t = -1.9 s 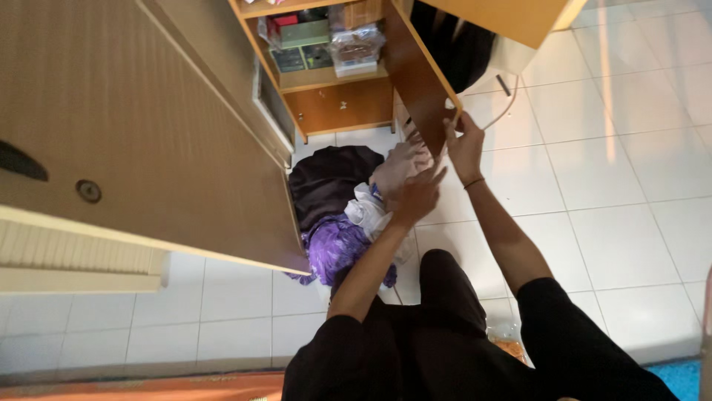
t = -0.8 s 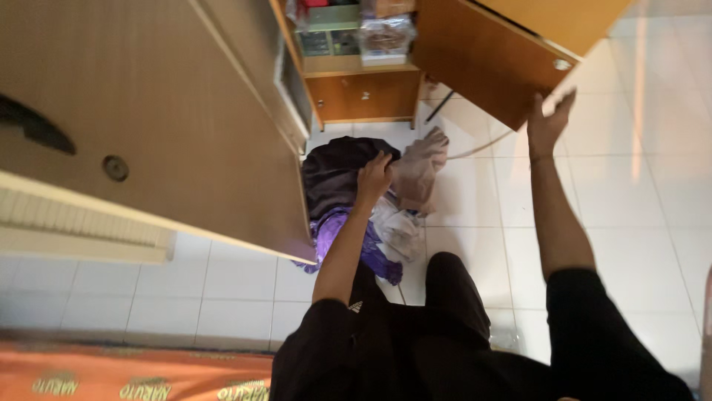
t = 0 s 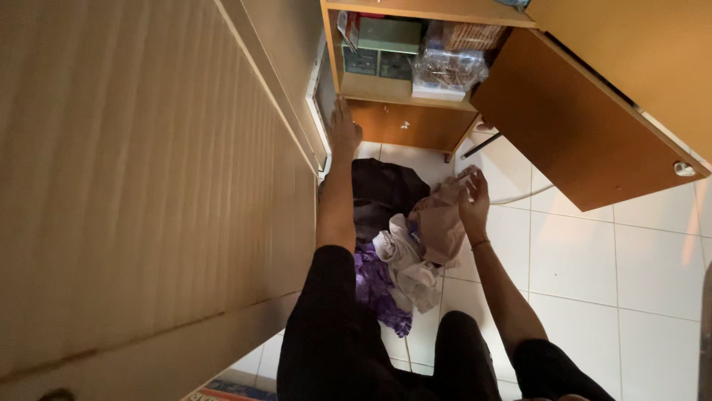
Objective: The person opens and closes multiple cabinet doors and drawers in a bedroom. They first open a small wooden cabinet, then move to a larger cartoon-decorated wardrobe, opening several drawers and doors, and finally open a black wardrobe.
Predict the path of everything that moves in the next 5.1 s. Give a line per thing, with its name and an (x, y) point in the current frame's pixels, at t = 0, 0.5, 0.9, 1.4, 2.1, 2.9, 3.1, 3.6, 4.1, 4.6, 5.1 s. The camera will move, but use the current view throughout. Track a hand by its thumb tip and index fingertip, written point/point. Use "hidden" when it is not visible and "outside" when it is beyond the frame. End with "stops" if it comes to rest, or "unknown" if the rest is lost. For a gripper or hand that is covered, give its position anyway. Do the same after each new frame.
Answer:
small light wooden cabinet door: (405, 126) (403, 130) (433, 138) (485, 139) (491, 159) (492, 159) (494, 158) (524, 171) stops
left hand: (356, 128)/(342, 98) (353, 134)/(341, 109) (384, 152)/(375, 149) (456, 200)/(450, 195) (484, 218)/(494, 203) (460, 214)/(467, 198) (464, 211)/(473, 194) (458, 183)/(483, 176) (446, 214)/(501, 198) (480, 262)/(552, 255) (578, 332)/(653, 351)
right hand: (463, 189)/(479, 171) (455, 181)/(468, 162) (457, 187)/(458, 175) (477, 193)/(476, 181) (519, 194)/(518, 194) (545, 183)/(539, 185) (544, 186)/(540, 182) (589, 208)/(554, 187) (674, 297)/(616, 237) outside/(679, 327) outside

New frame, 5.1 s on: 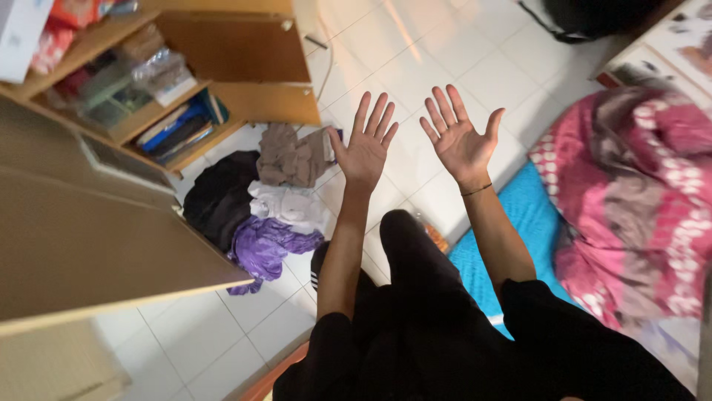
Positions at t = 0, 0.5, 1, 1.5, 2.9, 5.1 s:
left hand: (323, 127)/(368, 94) (429, 126)/(472, 106) (493, 90)/(547, 73) (541, 29)/(604, 21) outside (592, 85)/(601, 97)
right hand: (507, 109)/(449, 88) (595, 142)/(533, 118) (692, 130)/(630, 95) (711, 116)/(667, 67) outside (667, 268)/(680, 269)

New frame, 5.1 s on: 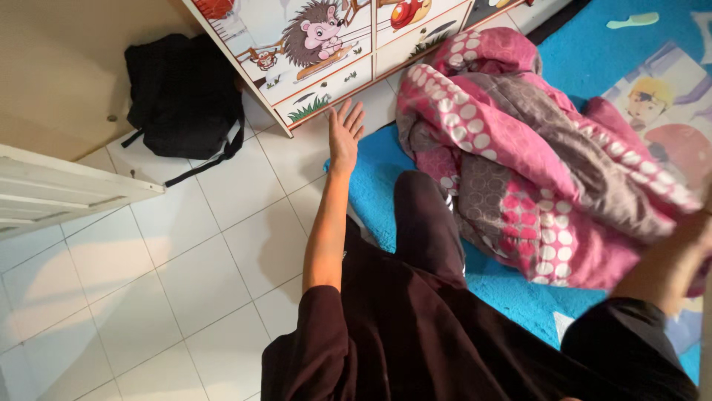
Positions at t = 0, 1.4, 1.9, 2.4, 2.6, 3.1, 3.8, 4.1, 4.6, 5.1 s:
pink and grey patterned blanket: (534, 167) (532, 159) (542, 140) (554, 119) stops
white drawer with dark clothes: (326, 94) (326, 94) (326, 94) (326, 94) (326, 94) (326, 94) (339, 82) (342, 85) (358, 101) (355, 105)
left hand: (328, 112)/(349, 100) (296, 121)/(323, 100) (297, 116)/(328, 95) (309, 118)/(320, 109) (319, 119)/(316, 113) (320, 107)/(318, 79) (310, 47)/(325, 17) (310, 57)/(323, 23) (308, 62)/(318, 23) (304, 52)/(311, 15)
right hand: (676, 146)/(684, 131) (515, 97)/(520, 105) unknown

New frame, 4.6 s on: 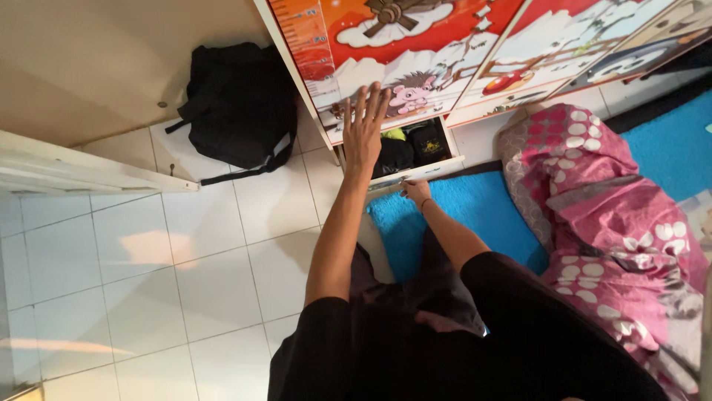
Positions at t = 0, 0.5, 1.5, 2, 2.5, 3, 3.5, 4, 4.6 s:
white drawer with dark clothes: (408, 167) (402, 168) (386, 144) stops
orange wardrobe door with hedgehog picture: (389, 47) (389, 47) (389, 47) (389, 47) (364, 72) (351, 85) (247, 117) (342, 116) (342, 116)
left hand: (367, 121)/(387, 90) (363, 108)/(380, 78) (454, 43)/(445, 15) unknown
right hand: (396, 178)/(395, 180) (400, 189)/(400, 191) (463, 142)/(459, 136) (479, 138)/(473, 132) (487, 131)/(480, 126) (478, 126)/(471, 120) (464, 131)/(459, 125) (459, 132)/(454, 122) (533, 160)/(534, 149)

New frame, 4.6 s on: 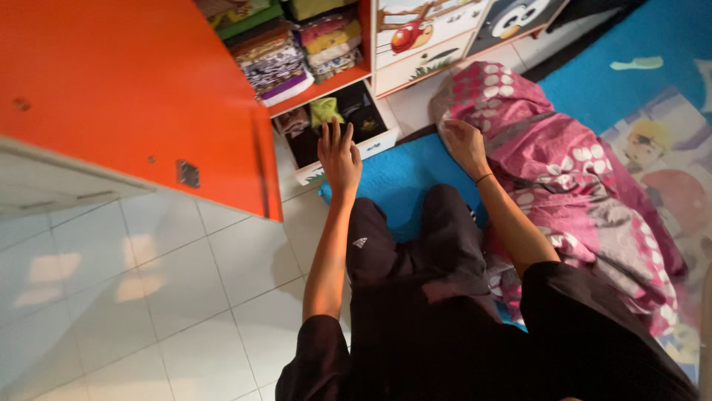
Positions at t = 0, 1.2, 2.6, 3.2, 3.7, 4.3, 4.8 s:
pink and grey patterned blanket: (562, 189) (567, 139) (566, 165) stops
left hand: (351, 142)/(350, 123) (416, 110)/(415, 101) (427, 123)/(425, 115) (411, 90)/(408, 77) (403, 94)/(400, 82) (412, 133)/(401, 114) (419, 148)/(407, 119)
right hand: (446, 131)/(446, 122) (480, 104)/(482, 101) (528, 94)/(542, 83) (415, 68)/(415, 70) (413, 73)/(410, 80) (438, 105)/(445, 100) (434, 130)/(432, 105)

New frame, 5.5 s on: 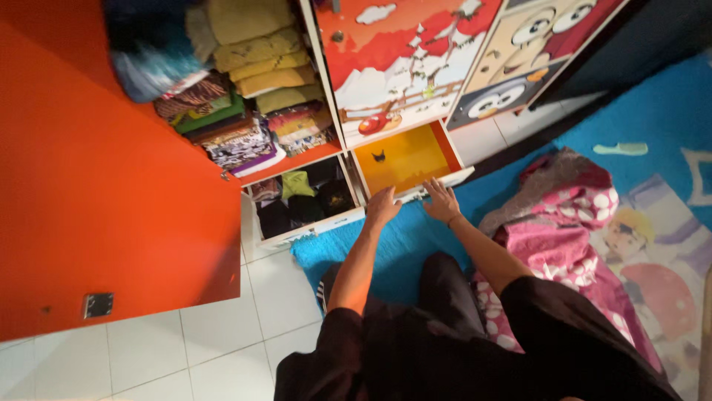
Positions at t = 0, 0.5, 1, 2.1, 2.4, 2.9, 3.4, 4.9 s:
orange wardrobe door with snail picture: (403, 61) (403, 61) (391, 11) (488, 59) (503, 61) (521, 67) (505, 63) (453, 51)
left hand: (402, 198)/(395, 185) (356, 118)/(347, 98) (329, 104)/(315, 83) (450, 148)/(456, 134) (440, 156)/(448, 146) (434, 158)/(440, 147) (425, 161)/(428, 148) (505, 86)/(476, 51)
right hand: (420, 201)/(422, 173) (364, 85)/(363, 61) outside (495, 84)/(550, 47) (569, 78)/(602, 50) (634, 60)/(642, 40) (586, 75)/(609, 56) (463, 128)/(467, 121)

